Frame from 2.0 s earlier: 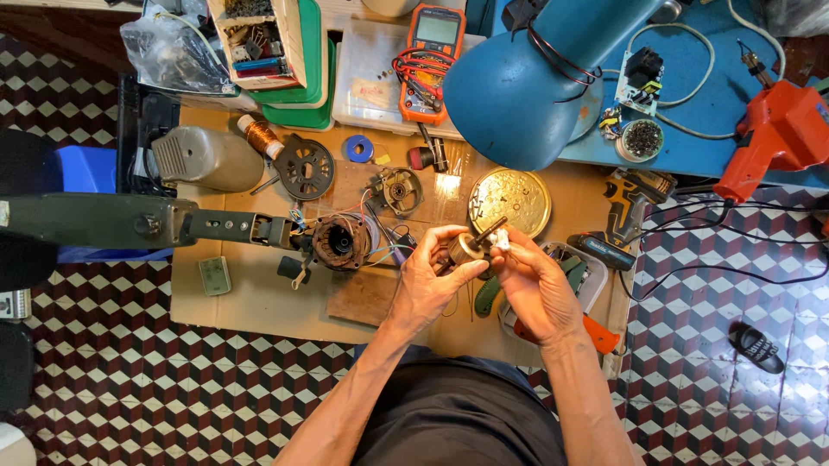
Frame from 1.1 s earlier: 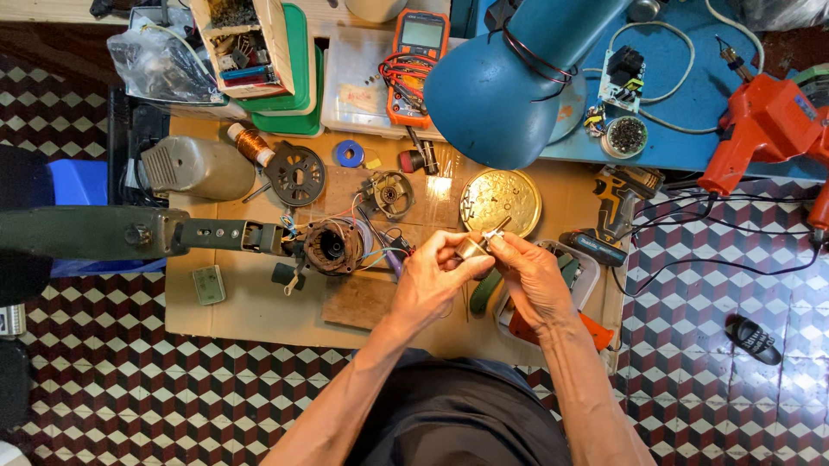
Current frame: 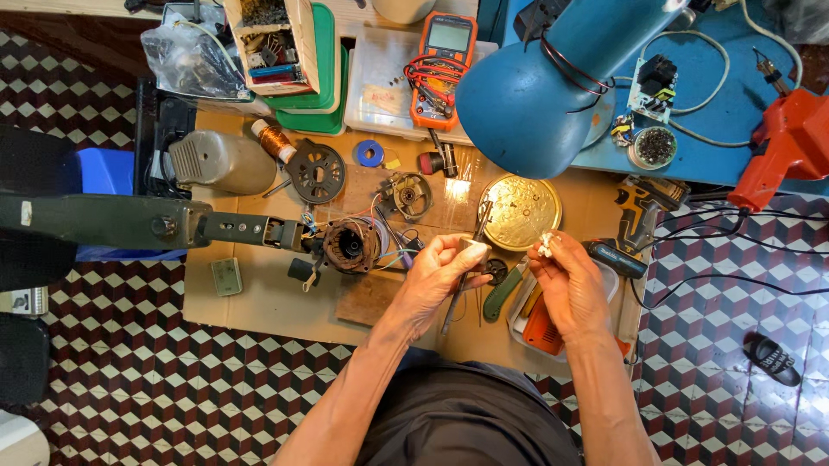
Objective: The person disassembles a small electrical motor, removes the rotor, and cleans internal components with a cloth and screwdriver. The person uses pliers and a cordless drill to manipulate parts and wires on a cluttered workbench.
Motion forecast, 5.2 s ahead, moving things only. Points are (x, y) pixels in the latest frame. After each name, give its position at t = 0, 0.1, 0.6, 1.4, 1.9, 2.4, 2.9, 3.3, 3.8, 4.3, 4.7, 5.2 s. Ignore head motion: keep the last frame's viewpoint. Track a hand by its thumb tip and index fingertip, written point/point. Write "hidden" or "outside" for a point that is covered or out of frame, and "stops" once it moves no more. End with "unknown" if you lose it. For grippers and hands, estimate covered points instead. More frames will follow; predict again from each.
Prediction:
metal motor rotor with shaft: (473, 252) (472, 252) (472, 250) (486, 225) (511, 200) (523, 190) (523, 192) (526, 194) (527, 194) (518, 194) stops
small white cloth wad: (547, 245) (546, 247) (543, 253) (535, 300) (599, 276) hidden hidden hidden hidden (618, 253) (623, 254) hidden
left hand: (476, 248)/(472, 239) (479, 249)/(471, 232) (483, 250)/(476, 227) (479, 219)/(472, 205) (471, 175)/(484, 170) (476, 167)/(485, 160) (474, 169)/(484, 156) (473, 173)/(481, 154) (474, 174)/(486, 159) (467, 173)/(475, 162) (464, 168)/(473, 160) (463, 168)/(472, 161)
right hand: (558, 244)/(551, 237) (557, 245)/(554, 239) (554, 249)/(550, 245) (532, 268)/(506, 284) (570, 261)/(564, 254) (601, 235)/(603, 216) (600, 235)/(604, 216) (600, 234)/(606, 213) (599, 234)/(604, 214) (591, 234)/(597, 220) (593, 236)/(590, 233) (602, 229)/(584, 251)

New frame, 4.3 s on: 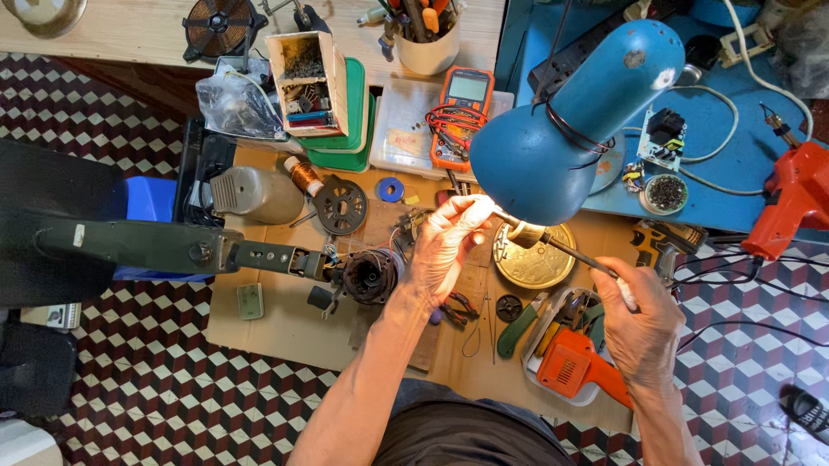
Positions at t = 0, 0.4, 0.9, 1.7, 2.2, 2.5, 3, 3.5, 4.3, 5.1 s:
metal motor rotor with shaft: (527, 233) (523, 233) (523, 233) (499, 269) (491, 260) (497, 264) (515, 271) (518, 288) (509, 279) (495, 286)
small white cloth wad: (627, 295) (632, 296) hidden hidden (547, 271) (546, 261) (531, 259) (536, 269) (527, 267) (529, 266)
left hand: (479, 211)/(487, 201) (476, 207)/(485, 199) (475, 207)/(484, 200) (493, 270)/(496, 248) (511, 274)/(491, 244) (514, 279)/(494, 246) (512, 270)/(516, 279) (497, 265)/(527, 289) (520, 289)/(509, 271) (509, 301)/(487, 267)
right hand: (599, 274)/(606, 261) (602, 277)/(599, 274) (611, 270)/(594, 291) (598, 244)/(587, 263) (558, 260)/(536, 244) (556, 250)/(548, 246) (545, 259)/(521, 242) (552, 262)/(539, 246) (538, 264)/(519, 248) (536, 263)/(523, 258)

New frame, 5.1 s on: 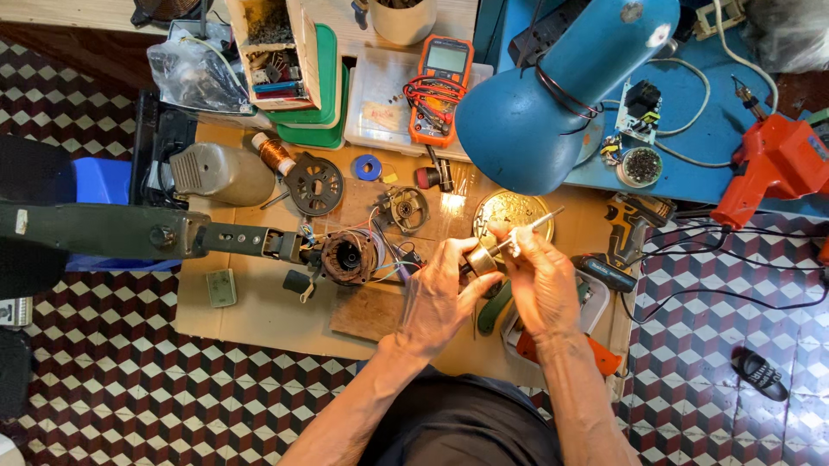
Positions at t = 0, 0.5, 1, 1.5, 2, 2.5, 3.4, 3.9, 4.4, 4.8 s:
metal motor rotor with shaft: (482, 261) (464, 253) (474, 256) (471, 252) (470, 259) (469, 263) (458, 275) (460, 279) (456, 285) (465, 293)
left hand: (497, 276)/(474, 243) (466, 248)/(463, 247) (465, 241)/(478, 255) (484, 273)/(469, 239) (486, 280)/(467, 238) (482, 285)/(468, 241) (464, 300)/(460, 256) (469, 303)/(464, 261) (471, 308)/(463, 263) (469, 311)/(466, 280)
right hand: (521, 238)/(507, 234) (521, 230)/(515, 234) (512, 229)/(491, 226) (512, 240)/(500, 232) (524, 241)/(511, 234) (516, 249)/(494, 247) (512, 275)/(509, 259) (490, 283)/(491, 264) (499, 287)/(495, 269) (500, 306)/(500, 284)

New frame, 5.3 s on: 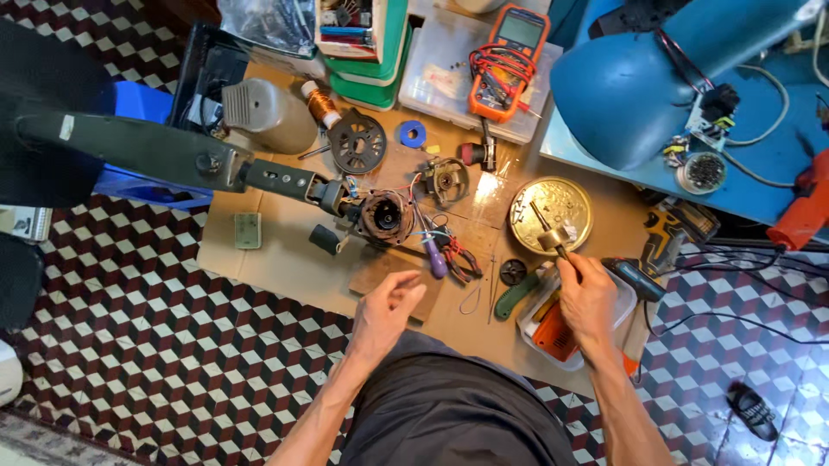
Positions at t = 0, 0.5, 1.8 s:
metal motor rotor with shaft: (552, 239) (554, 215) (506, 222)
left hand: (423, 288)/(417, 273) (347, 277)/(345, 268) (379, 241)/(380, 230)
right hand: (565, 262)/(568, 256) (561, 237)/(565, 230) (409, 272)/(422, 260)

